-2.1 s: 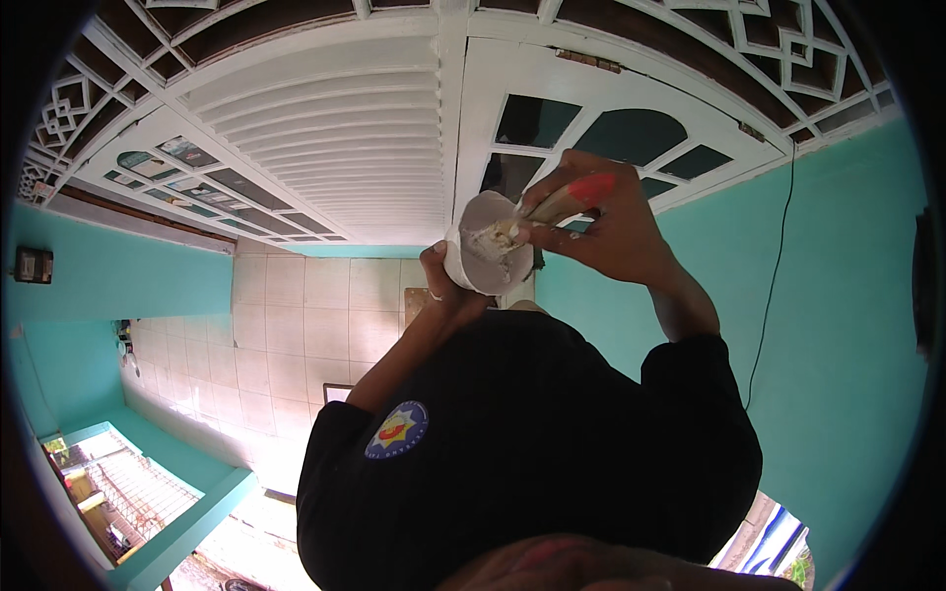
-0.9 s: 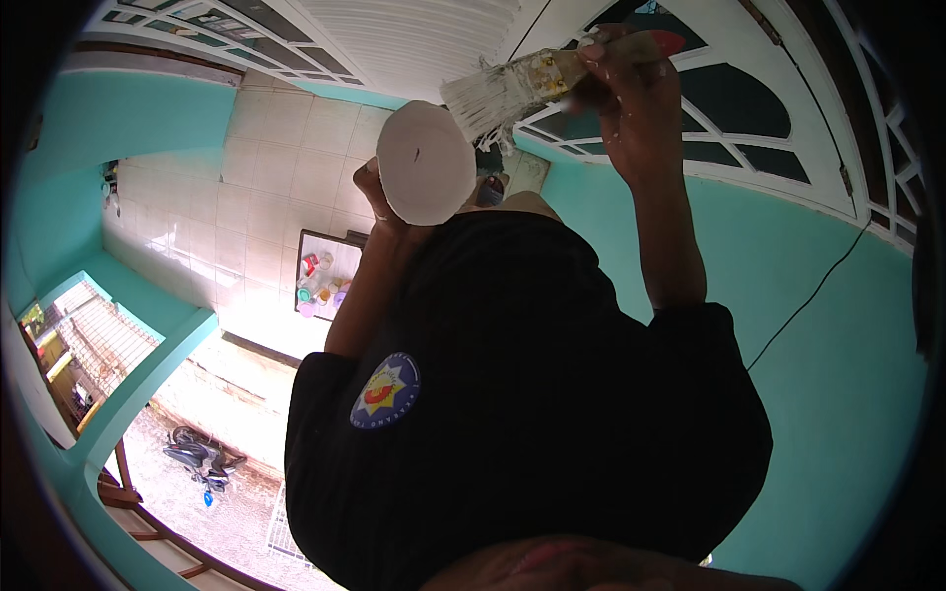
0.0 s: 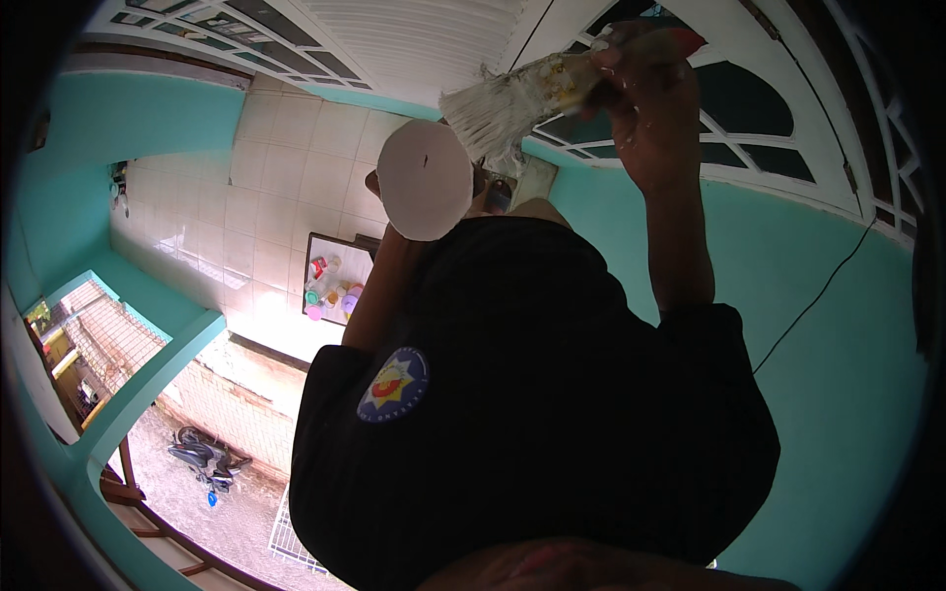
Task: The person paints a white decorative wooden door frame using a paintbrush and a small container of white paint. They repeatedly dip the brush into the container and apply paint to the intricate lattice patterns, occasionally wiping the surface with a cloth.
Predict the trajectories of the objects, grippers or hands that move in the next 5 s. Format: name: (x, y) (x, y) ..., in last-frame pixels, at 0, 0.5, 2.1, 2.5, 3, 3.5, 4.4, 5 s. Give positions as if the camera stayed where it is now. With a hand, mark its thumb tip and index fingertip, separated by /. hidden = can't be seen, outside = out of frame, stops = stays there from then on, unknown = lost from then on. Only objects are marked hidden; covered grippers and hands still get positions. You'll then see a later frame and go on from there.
paintbrush with red-tipped handle: (572, 78) (646, 96) hidden hidden hidden hidden hidden hidden
small white paint container: (426, 180) (492, 132) (490, 44) (503, 45) (522, 51) (542, 63) (516, 63) (440, 67)
left hand: (453, 165)/(454, 143) (517, 136)/(521, 118) (436, 32)/(529, 41) (453, 29)/(540, 41) (480, 32)/(569, 60) (501, 46)/(590, 73) (462, 50)/(559, 63) (386, 60)/(483, 53)
right hand: (607, 58)/(604, 57) (664, 89)/(666, 86) unknown

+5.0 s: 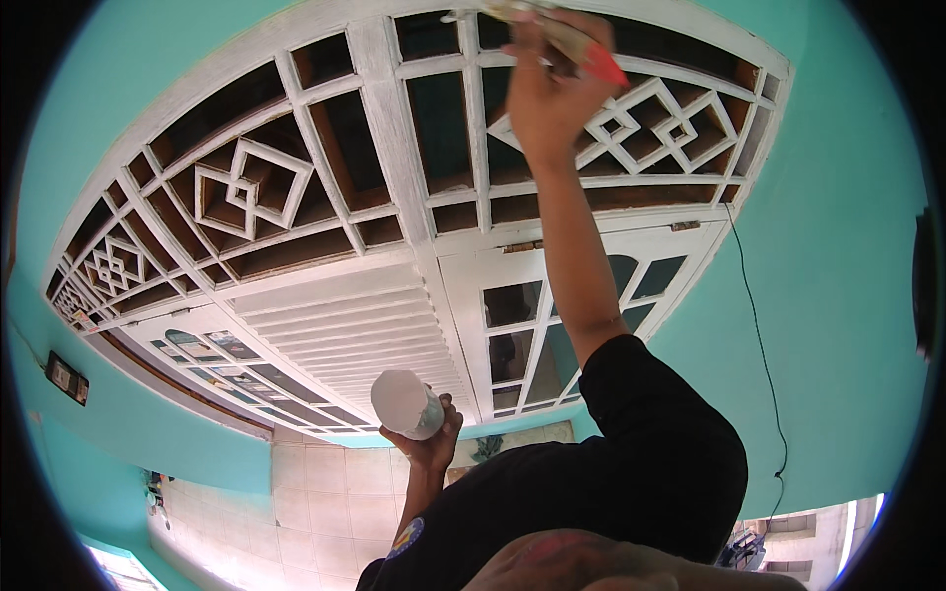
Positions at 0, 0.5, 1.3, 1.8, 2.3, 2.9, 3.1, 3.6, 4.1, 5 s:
paintbrush with red-tipped handle: (541, 28) (650, 44) (629, 300) (684, 331) (688, 329) (694, 327) (695, 327) (691, 328) (591, 301) (493, 353)
small white paint container: (406, 405) (410, 402) (402, 400) (417, 395) (432, 403) (432, 405) (441, 397) (429, 417) (476, 372) (485, 374)
left hand: (376, 410)/(424, 386) (377, 406)/(428, 383) (373, 403)/(423, 382) (407, 392)/(442, 372) (430, 398)/(457, 378) (431, 396)/(457, 375) (438, 387)/(466, 369) (429, 404)/(454, 386) (465, 373)/(489, 360) (458, 380)/(493, 357)
right hand: (540, 20)/(545, 17) (614, 28)/(616, 28) (648, 296)/(652, 299) (704, 329)/(696, 329) (707, 324)/(697, 322) (716, 318)/(700, 321) (718, 319)/(702, 321) (709, 323)/(701, 319) (599, 298)/(603, 293) (491, 366)/(496, 353)

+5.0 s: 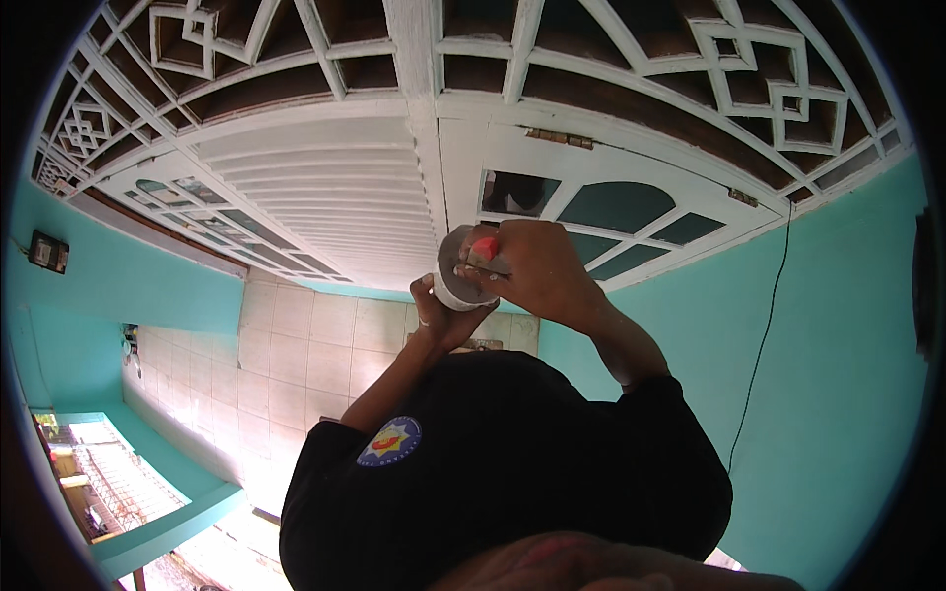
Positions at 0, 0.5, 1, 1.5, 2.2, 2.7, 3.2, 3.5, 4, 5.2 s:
paintbrush with red-tipped handle: (477, 257) (497, 257) (524, 248) (560, 249) (707, 149) hidden outside hidden hidden (867, 86)
small white paint container: (464, 270) (476, 269) (467, 262) (462, 267) (427, 271) (382, 269) (378, 269) (396, 275) (418, 270) (438, 281)
left hand: (431, 271)/(479, 251) (440, 271)/(486, 251) (433, 267)/(476, 251) (431, 270)/(471, 258) (398, 270)/(444, 263) (354, 275)/(405, 253) (349, 276)/(398, 253) (363, 282)/(419, 257) (388, 275)/(443, 258) (410, 292)/(463, 271)
right hand: (470, 274)/(481, 257) (490, 276)/(501, 256) (529, 242)/(543, 233) (580, 240)/(593, 239) (738, 167)/(732, 174) unknown

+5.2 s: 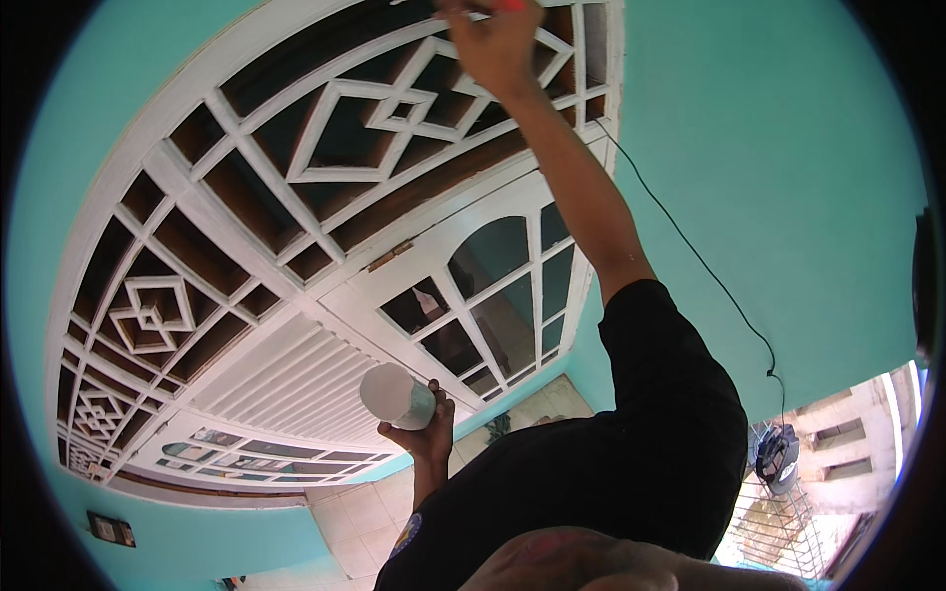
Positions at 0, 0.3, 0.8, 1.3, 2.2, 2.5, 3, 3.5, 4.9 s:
paintbrush with red-tipped handle: (476, 4) (410, 19) (164, 171) (315, 254) (406, 418) (420, 390) (467, 357) (496, 326) (517, 259)
small white paint container: (396, 397) (390, 407) (375, 432) (361, 445) (424, 413) (437, 397) (455, 376) (454, 366) (450, 361)
left hand: (381, 416)/(410, 380) (376, 419)/(403, 392) (359, 451)/(379, 412) (346, 459)/(359, 427) (399, 423)/(423, 397) (445, 404)/(443, 385) (479, 396)/(463, 368) (433, 372)/(467, 350) (421, 368)/(460, 348)
right hand: outside (399, 7)/(403, 3) (170, 167)/(159, 166) (324, 250)/(333, 241) (414, 428)/(409, 414) (426, 408)/(425, 386) (454, 368)/(464, 357) (497, 322)/(512, 315) (536, 242)/(539, 247)

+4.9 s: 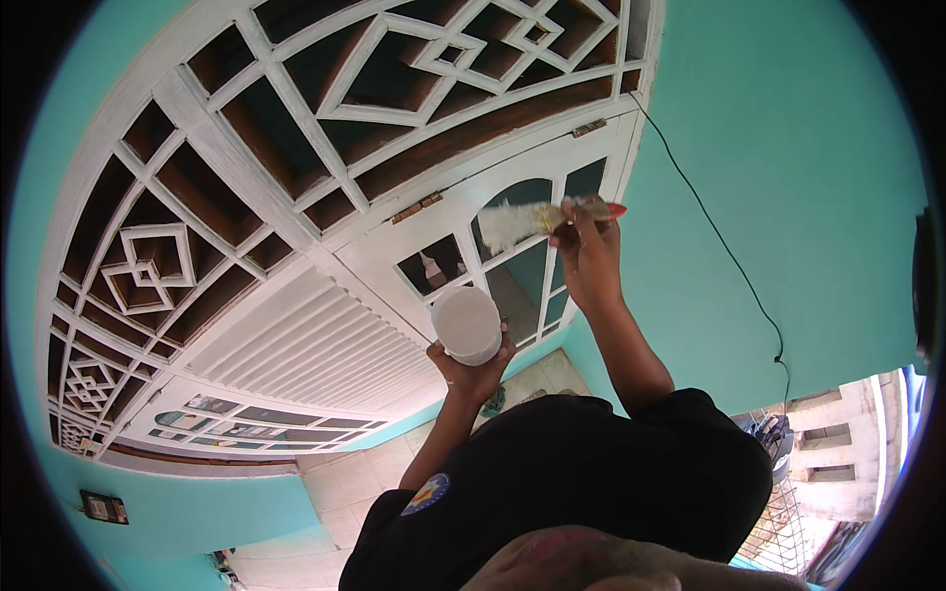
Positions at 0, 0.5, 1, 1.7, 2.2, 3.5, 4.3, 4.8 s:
paintbrush with red-tipped handle: (550, 219) (386, 41) (490, 11) (643, 3) outside (626, 5) (687, 11) (703, 18)
small white paint container: (467, 327) (412, 347) (395, 356) (408, 349) (412, 346) (418, 340) (422, 344) (422, 348)
left hand: (437, 333)/(478, 312) (392, 360)/(428, 330) (375, 374)/(409, 339) (386, 364)/(424, 328) (391, 362)/(429, 325) (397, 362)/(434, 320) (405, 362)/(441, 325) (405, 365)/(439, 330)
right hand: (572, 202)/(573, 207) (399, 55)/(398, 42) (494, 31)/(489, 16) outside outside (624, 9)/(623, 4) (683, 5)/(682, 5) outside

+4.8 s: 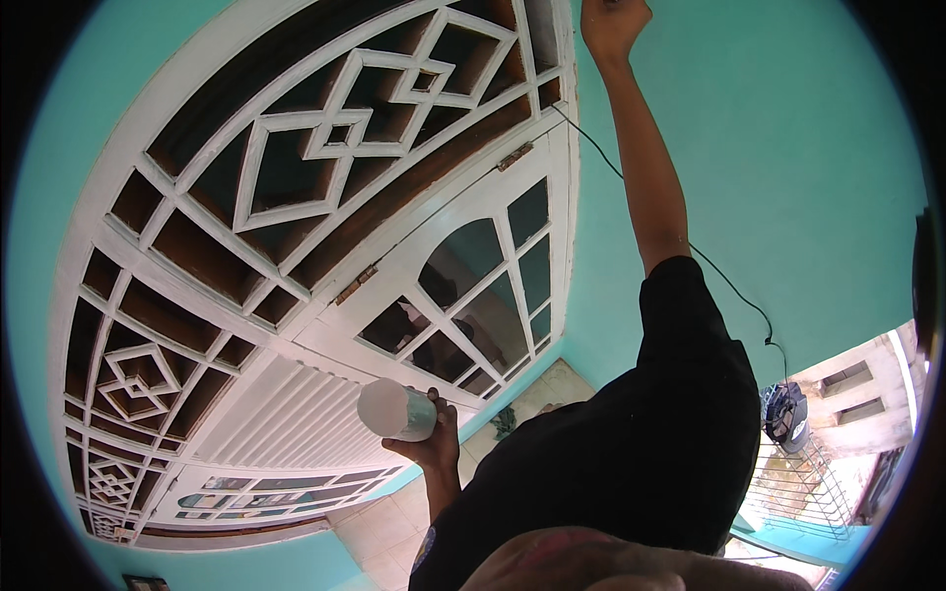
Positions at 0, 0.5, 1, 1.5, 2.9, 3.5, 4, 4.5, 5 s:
paintbrush with red-tipped handle: (606, 3) (550, 50) (549, 97) (556, 100) (465, 130) (360, 233) (391, 195) (328, 259) (258, 282)
small white paint container: (396, 411) (404, 411) (403, 411) (400, 416) (401, 418) (393, 427) (380, 440) (387, 436) (371, 440)
left hand: (384, 430)/(409, 391) (386, 433)/(416, 389) (392, 428)/(420, 395) (385, 434)/(415, 396) (386, 433)/(413, 401) (379, 439)/(403, 409) (368, 455)/(389, 424) (370, 450)/(394, 422) (361, 454)/(380, 427)
right hand: outside (552, 50)/(555, 44) (551, 103)/(549, 96) (546, 109)/(545, 102) (462, 133)/(461, 131) (362, 245)/(361, 244) (386, 206)/(385, 203) (325, 267)/(333, 260) (257, 289)/(254, 285)

